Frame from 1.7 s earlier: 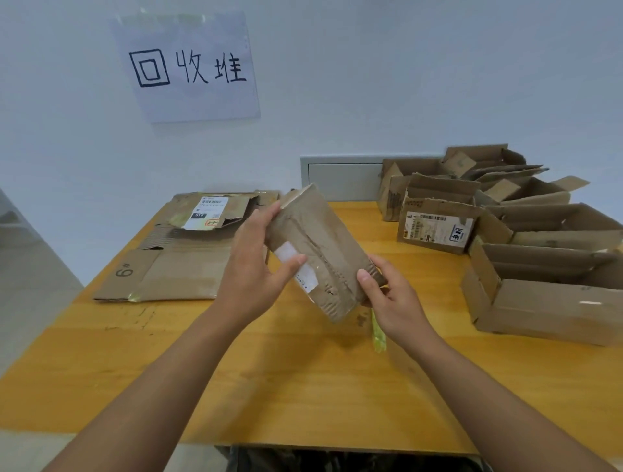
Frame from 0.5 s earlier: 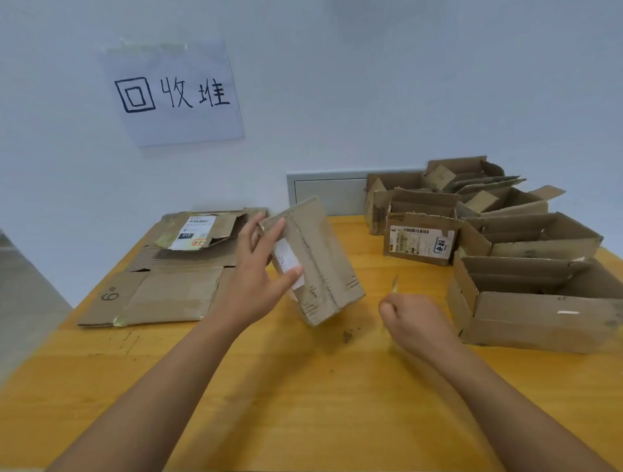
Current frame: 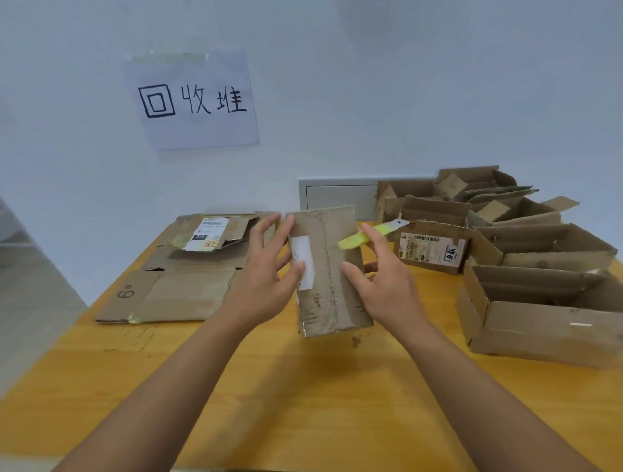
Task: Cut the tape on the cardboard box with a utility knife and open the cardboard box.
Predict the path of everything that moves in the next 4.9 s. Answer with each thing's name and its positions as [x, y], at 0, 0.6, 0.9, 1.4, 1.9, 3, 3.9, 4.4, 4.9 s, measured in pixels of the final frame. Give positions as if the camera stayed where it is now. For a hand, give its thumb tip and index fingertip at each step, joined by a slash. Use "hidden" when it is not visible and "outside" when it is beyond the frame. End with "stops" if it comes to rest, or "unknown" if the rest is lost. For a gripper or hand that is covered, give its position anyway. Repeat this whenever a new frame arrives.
small brown cardboard box with white label: [328, 271] [328, 314] [328, 311] [326, 296] [345, 320] [335, 285] [343, 312] [334, 293] [335, 299]
yellow-green utility knife: [372, 234] [372, 279] [354, 269] [343, 287] [353, 270] [391, 268] [404, 283] [395, 253] [376, 283]
left hand: [301, 260]/[293, 216] [319, 311]/[307, 271] [325, 306]/[311, 265] [324, 298]/[314, 266] [327, 293]/[323, 274] [306, 319]/[292, 266] [333, 354]/[308, 283] [307, 294]/[297, 261] [301, 286]/[314, 293]
right hand: [342, 261]/[362, 218] [346, 307]/[359, 269] [334, 284]/[345, 270] [339, 297]/[337, 270] [351, 277]/[344, 258] [385, 260]/[378, 263] [365, 297]/[393, 271] [362, 263]/[383, 240] [340, 293]/[365, 272]

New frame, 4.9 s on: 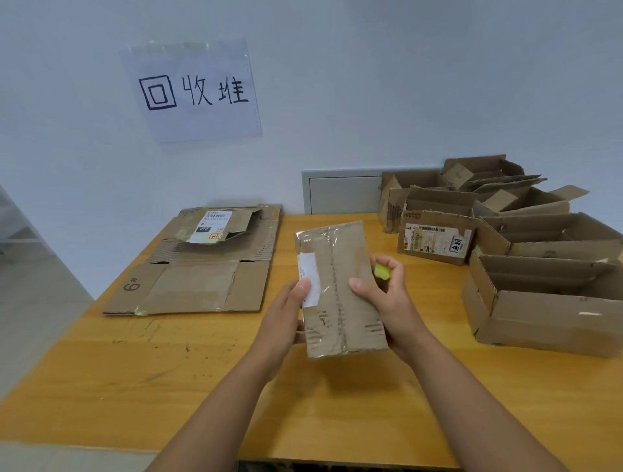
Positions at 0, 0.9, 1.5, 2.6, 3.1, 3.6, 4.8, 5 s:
small brown cardboard box with white label: [340, 289] [350, 305] [355, 309] [352, 312] [350, 309] stops
yellow-green utility knife: [382, 272] [385, 266] [355, 250] [352, 270] [354, 281] [367, 298] [418, 331] [401, 302]
left hand: [306, 276]/[319, 283] [329, 288]/[325, 269] [338, 299]/[340, 271] [336, 299]/[336, 286] [338, 297]/[337, 286] [338, 298]/[336, 286] [340, 300]/[337, 286] [345, 301]/[343, 286]
right hand: [345, 283]/[370, 262] [359, 268]/[372, 261] [348, 247]/[342, 240] [342, 265]/[341, 259] [343, 277]/[343, 270] [358, 296]/[354, 286] [413, 327]/[405, 309] [394, 307]/[392, 270]

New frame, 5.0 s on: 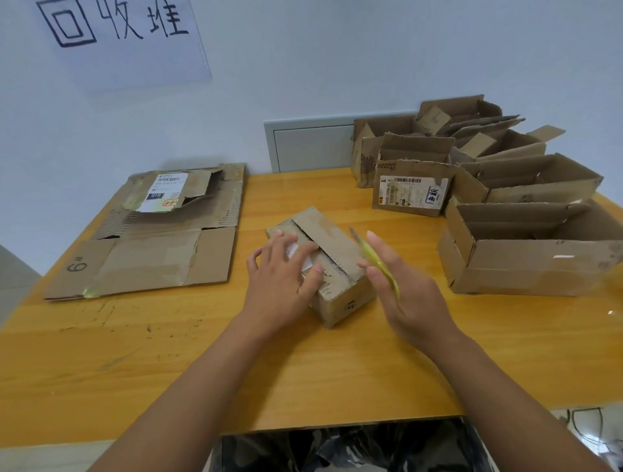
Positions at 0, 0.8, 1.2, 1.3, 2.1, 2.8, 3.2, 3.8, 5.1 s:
small brown cardboard box with white label: [326, 268] [320, 268] [313, 281] [313, 281] [311, 278] [305, 283] stops
yellow-green utility knife: [376, 261] [366, 256] [376, 250] [377, 250] [423, 269] [396, 275] [390, 272] [384, 271] [385, 264]
left hand: [316, 264]/[314, 248] [342, 273]/[330, 259] [353, 281]/[336, 273] [360, 284]/[347, 276] [378, 290]/[348, 264] [346, 278]/[332, 274] stops
right hand: [368, 267]/[366, 226] [361, 271]/[359, 232] [373, 253]/[373, 222] [374, 253]/[374, 224] [424, 264]/[411, 253] [394, 262]/[384, 270] [385, 261]/[377, 269] [378, 259]/[373, 274] [379, 253]/[375, 261]

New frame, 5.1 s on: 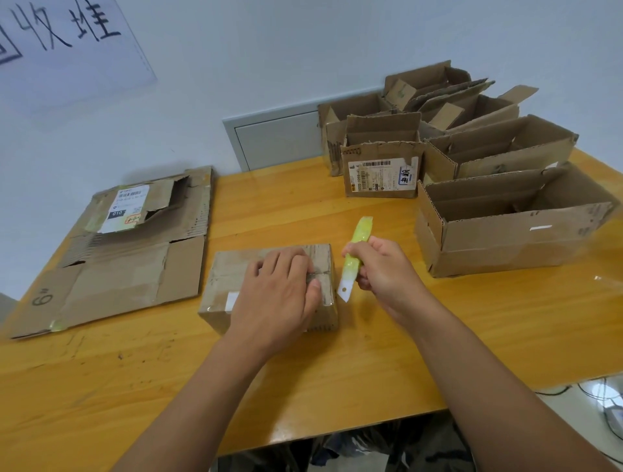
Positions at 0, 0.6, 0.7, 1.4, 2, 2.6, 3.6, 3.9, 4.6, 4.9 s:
small brown cardboard box with white label: [270, 290] [269, 291] [269, 290] [269, 291] [268, 291] [268, 291] [280, 279] [280, 293] [258, 304] [258, 301]
yellow-green utility knife: [354, 258] [345, 263] [344, 263] [342, 258] [341, 237] [368, 225] [338, 280] [339, 238] [337, 271] [340, 265]
left hand: [314, 277]/[305, 275] [313, 277]/[304, 276] [313, 277]/[304, 276] [313, 278]/[304, 276] [313, 278]/[303, 275] [331, 297]/[310, 276] [281, 289]/[282, 269] [272, 298]/[276, 255] [299, 277]/[302, 246] [305, 278]/[308, 250]
right hand: [348, 247]/[344, 257] [334, 254]/[337, 265] [333, 254]/[340, 266] [330, 250]/[337, 256] [334, 232]/[341, 239] [362, 227]/[357, 206] [327, 287]/[321, 257] [324, 244]/[316, 219] [317, 281]/[322, 250] [321, 278]/[331, 243]

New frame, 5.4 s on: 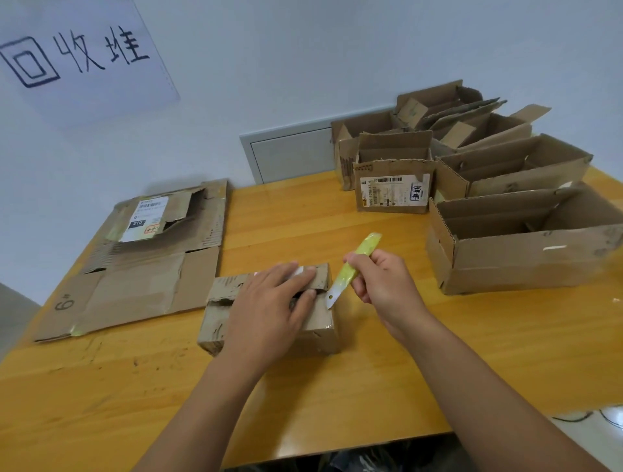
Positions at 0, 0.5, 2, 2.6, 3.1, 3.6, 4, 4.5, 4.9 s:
small brown cardboard box with white label: [271, 311] [269, 312] [268, 304] [263, 303] [263, 302] [264, 299] stops
yellow-green utility knife: [353, 270] [351, 264] [362, 232] [342, 259] [365, 293] [354, 306] [366, 302] [362, 299] [358, 300]
left hand: [311, 290]/[311, 271] [310, 288]/[313, 271] [316, 287]/[305, 252] [324, 334]/[303, 288] [325, 328]/[306, 289] [330, 323]/[306, 282] [331, 322]/[307, 279] stops
right hand: [350, 256]/[348, 269] [347, 252]/[343, 263] [357, 234]/[347, 221] [326, 263]/[323, 254] [359, 295]/[349, 278] [347, 313]/[339, 282] [358, 307]/[350, 279] [356, 308]/[347, 281] [349, 307]/[341, 283]

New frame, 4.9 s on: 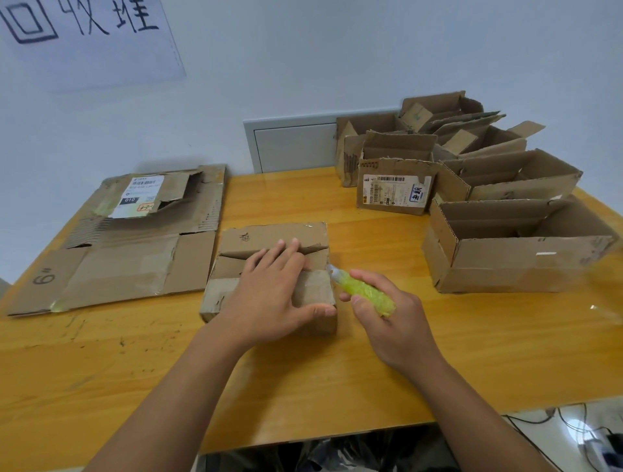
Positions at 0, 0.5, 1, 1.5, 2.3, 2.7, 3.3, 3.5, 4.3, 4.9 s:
small brown cardboard box with white label: [270, 280] [269, 281] [308, 274] [308, 280] [268, 297] [265, 298] [263, 297] [262, 296] [266, 283] [273, 287]
yellow-green utility knife: [362, 290] [375, 312] [362, 237] [351, 282] [389, 282] [372, 270] [358, 266] [356, 263] [373, 246] [327, 245]
left hand: [336, 308]/[310, 263] [339, 308]/[308, 256] [324, 327]/[334, 279] [278, 279]/[270, 242] [305, 273]/[307, 247] [311, 271]/[316, 248] [306, 267]/[319, 244] [308, 263]/[320, 243] [310, 259]/[298, 223] [251, 266]/[228, 234]
right hand: [353, 296]/[346, 273] [370, 316]/[357, 290] [355, 246]/[346, 217] [345, 293]/[334, 257] [374, 284]/[381, 261] [373, 257]/[361, 276] [357, 255]/[350, 271] [355, 251]/[346, 268] [370, 243]/[361, 226] [311, 260]/[313, 228]

